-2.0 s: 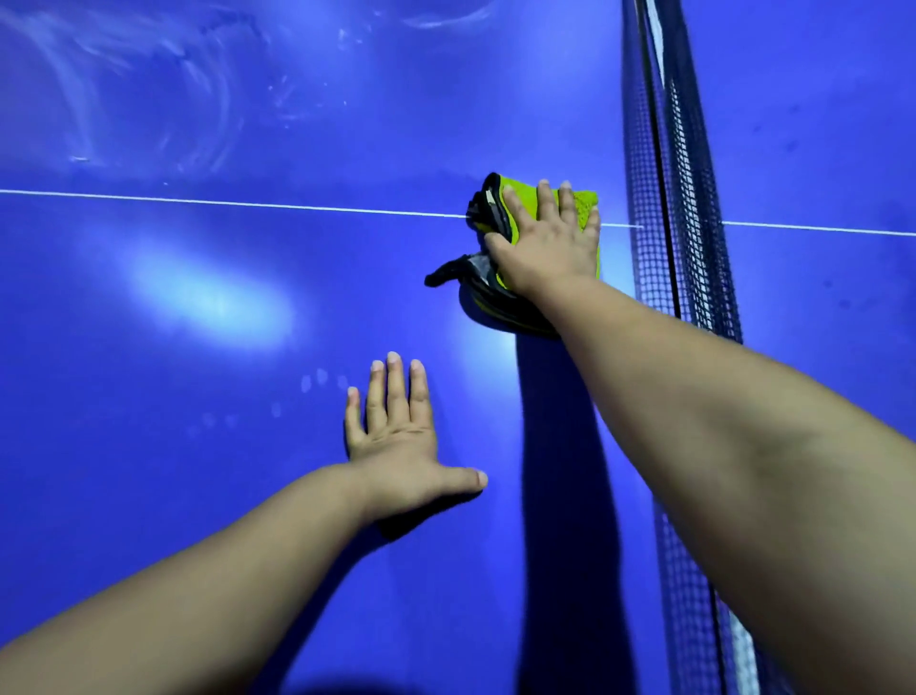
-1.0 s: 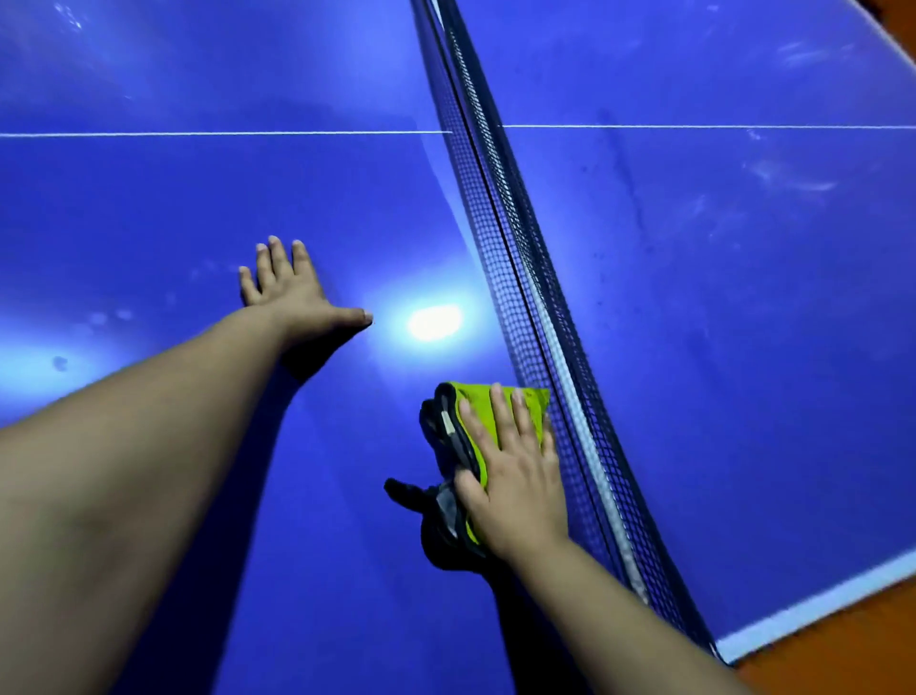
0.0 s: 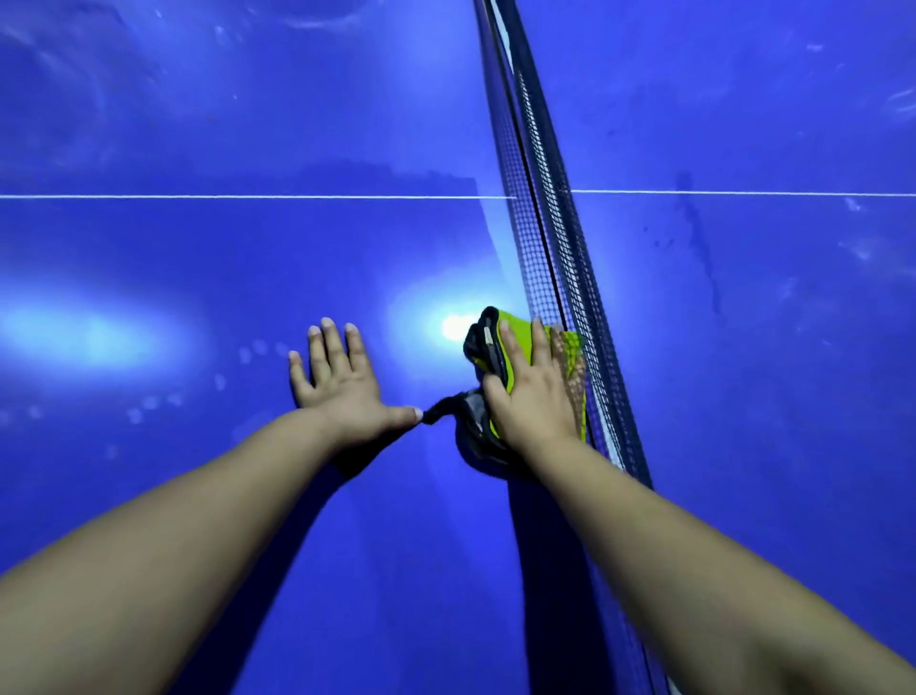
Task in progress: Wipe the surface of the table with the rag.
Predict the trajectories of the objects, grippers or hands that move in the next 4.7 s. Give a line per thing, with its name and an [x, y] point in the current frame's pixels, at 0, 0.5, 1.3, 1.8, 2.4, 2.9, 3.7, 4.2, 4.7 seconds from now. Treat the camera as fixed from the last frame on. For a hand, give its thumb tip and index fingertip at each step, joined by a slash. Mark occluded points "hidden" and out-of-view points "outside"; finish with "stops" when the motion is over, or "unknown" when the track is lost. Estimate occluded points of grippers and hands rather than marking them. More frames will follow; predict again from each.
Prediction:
lime green rag with black trim: [522, 388] [494, 236] [330, 221] outside [75, 333] [415, 289] [272, 389] outside outside
left hand: [426, 410]/[346, 322] [420, 404]/[345, 318] [168, 334]/[125, 277] outside outside [318, 369]/[286, 313] [29, 488]/outside outside outside
right hand: [489, 367]/[504, 312] [469, 229]/[469, 185] [291, 214]/[300, 170] outside [39, 338]/[9, 276] [390, 290]/[385, 237] [226, 388]/[246, 321] outside outside

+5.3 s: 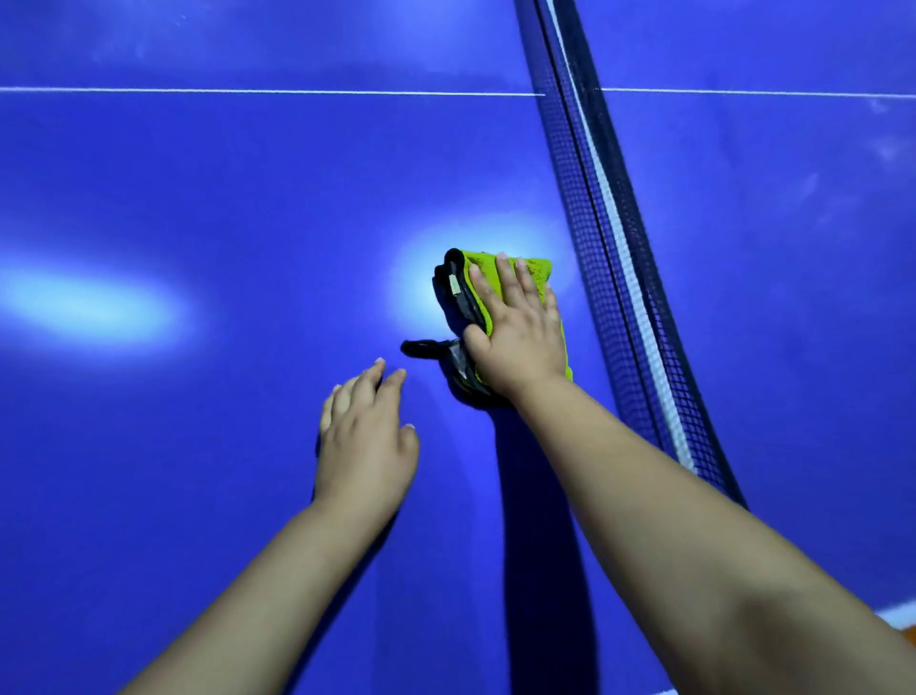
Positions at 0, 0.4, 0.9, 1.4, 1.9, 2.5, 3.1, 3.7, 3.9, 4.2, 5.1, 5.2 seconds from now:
lime green rag with black trim: [504, 325] [588, 364] [307, 413] outside [101, 593] [574, 487] [412, 623] outside outside outside outside outside
left hand: [401, 415]/[393, 357] [404, 444]/[398, 382] [27, 536]/[16, 466] outside outside [393, 672]/[411, 594] outside/[117, 685] outside outside outside outside outside
right hand: [475, 327]/[478, 263] [555, 363]/[579, 306] [245, 412]/[273, 339] outside [67, 613]/[45, 524] [548, 488]/[556, 420] [349, 604]/[386, 527] outside outside outside/[165, 683] outside/[571, 622] outside/[477, 648]

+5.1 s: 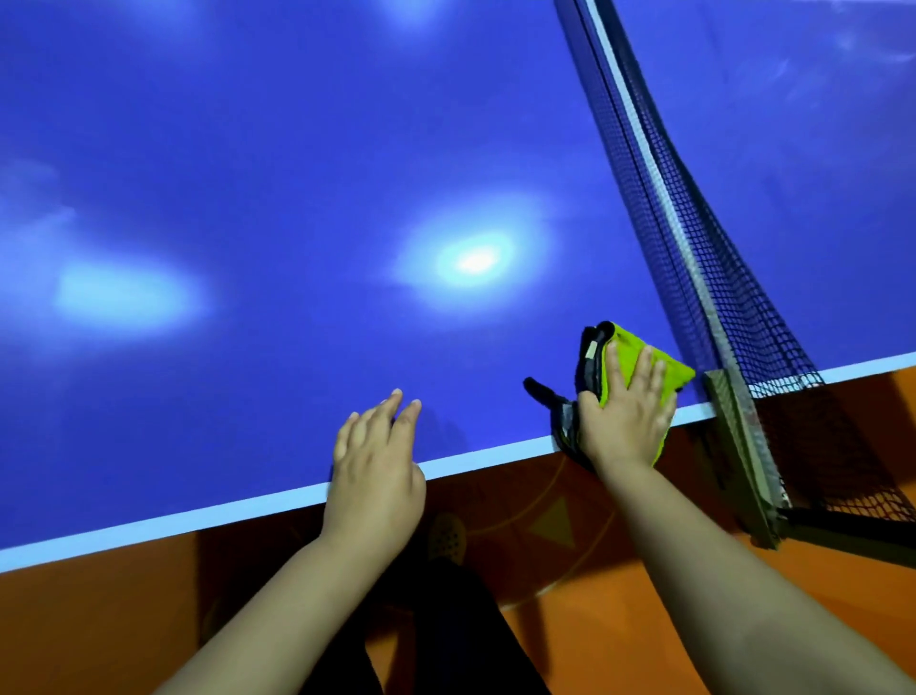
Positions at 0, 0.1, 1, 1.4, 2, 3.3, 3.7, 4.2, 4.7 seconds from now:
lime green rag with black trim: [627, 398] [554, 414] [26, 486] [31, 477] outside [60, 369] outside outside outside
left hand: [391, 469]/[402, 410] [335, 485]/[346, 423] outside outside outside outside outside outside outside
right hand: [579, 397]/[609, 344] [514, 413]/[544, 355] outside outside/[37, 417] outside [30, 358]/[69, 299] outside outside outside

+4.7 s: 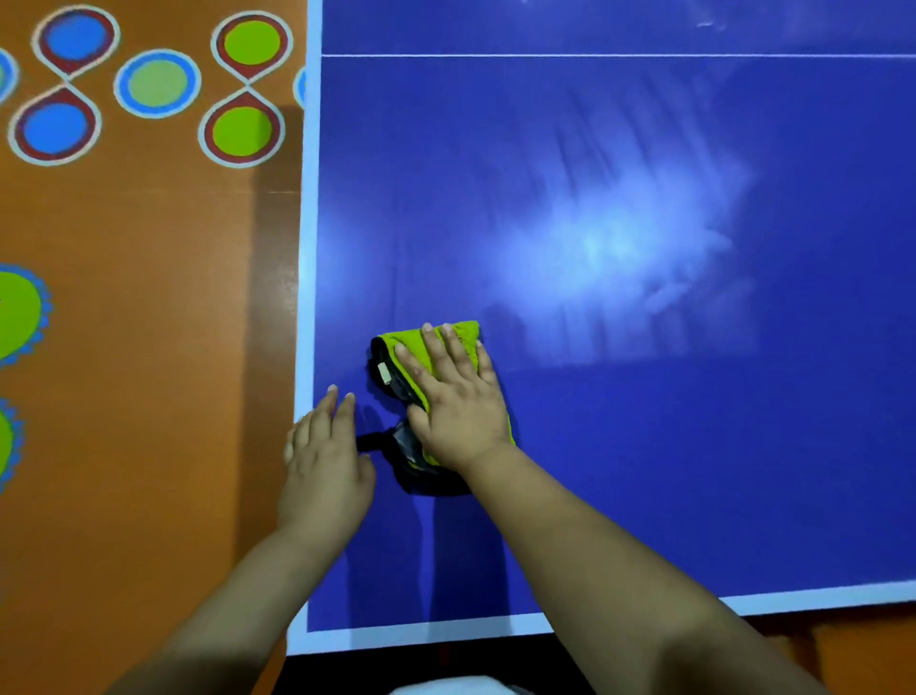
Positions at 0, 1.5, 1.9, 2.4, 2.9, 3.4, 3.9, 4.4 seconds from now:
lime green rag with black trim: [441, 403] [392, 336] [393, 303] [704, 239] [735, 221] [385, 238] [437, 199] [716, 167]
left hand: [357, 456]/[346, 395] [301, 432]/[277, 384] [350, 402]/[332, 353] [579, 317]/[578, 271] [530, 295]/[524, 252] [328, 325]/[299, 281] [409, 275]/[377, 228] [623, 214]/[608, 162]
right hand: [417, 405]/[405, 347] [344, 347]/[334, 286] [381, 300]/[359, 247] [688, 230]/[694, 177] [691, 211]/[716, 164] [345, 247]/[339, 189] [418, 192]/[409, 142] [697, 154]/[709, 106]

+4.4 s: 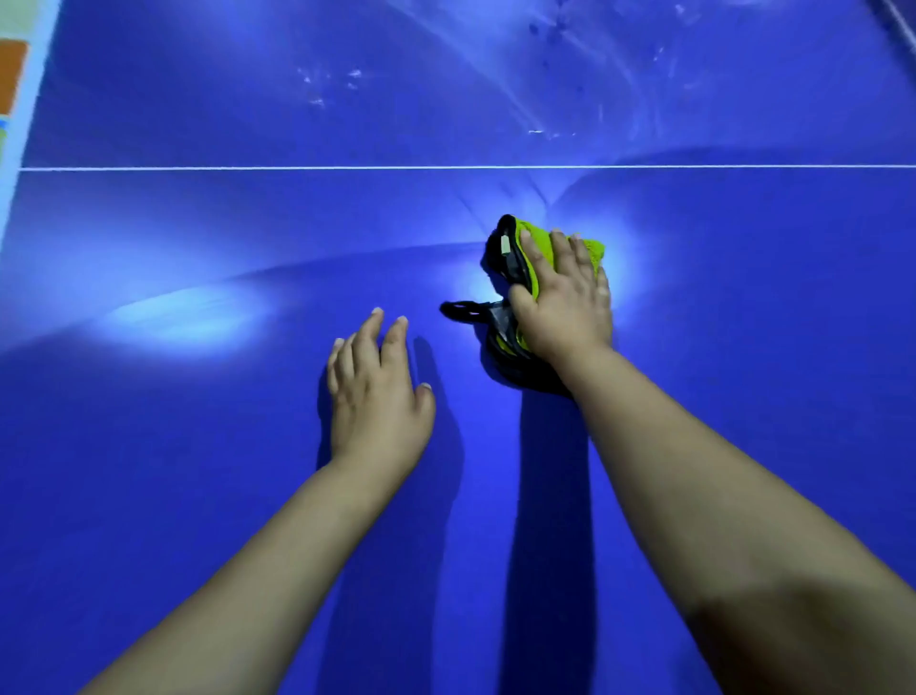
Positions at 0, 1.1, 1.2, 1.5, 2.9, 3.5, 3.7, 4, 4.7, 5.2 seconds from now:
lime green rag with black trim: [547, 302] [20, 304] [25, 292] [190, 265] [335, 167] [21, 232] outside outside outside outside
left hand: [418, 379]/[393, 313] outside outside [110, 356]/[80, 288] [113, 248]/[63, 184] outside outside outside outside outside
right hand: [522, 289]/[531, 231] outside outside [157, 247]/[152, 185] [283, 153]/[302, 101] outside outside outside outside outside

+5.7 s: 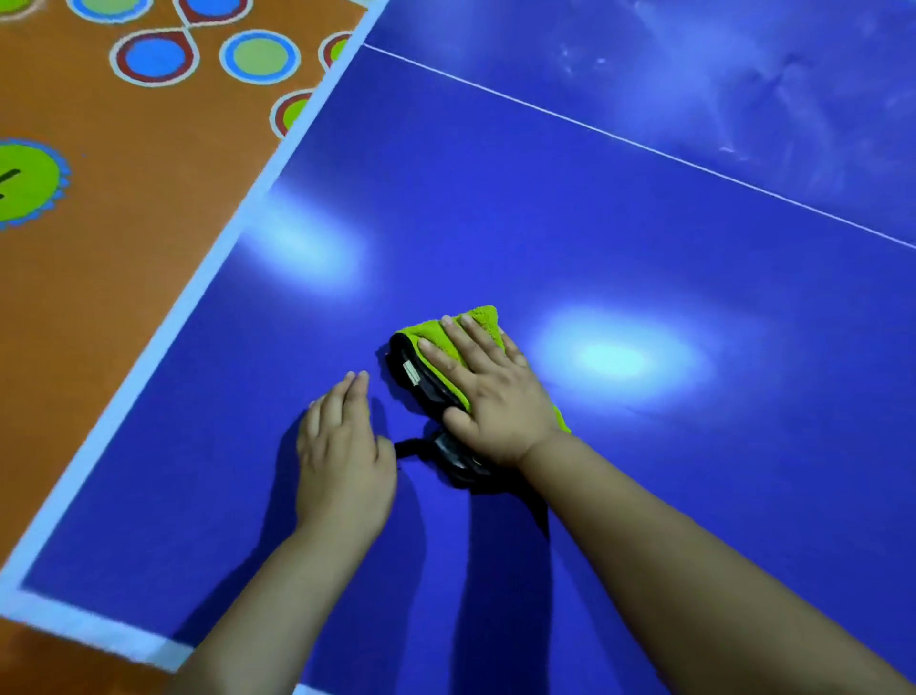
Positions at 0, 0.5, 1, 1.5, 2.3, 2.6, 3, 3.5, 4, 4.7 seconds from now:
lime green rag with black trim: [474, 391] [769, 275] [822, 327] [685, 564] [782, 611] [899, 464] outside outside [897, 668] outside
left hand: [383, 429]/[371, 365] [686, 339]/[682, 284] [693, 379]/[687, 320] [555, 608]/[537, 529] [715, 670]/[692, 585] [886, 549]/[870, 481] outside outside outside outside
right hand: [464, 400]/[438, 336] [759, 273]/[746, 224] [785, 331]/[792, 280] [641, 575]/[629, 484] [768, 635]/[727, 545] [904, 472]/[866, 403] outside outside outside/[832, 620] outside

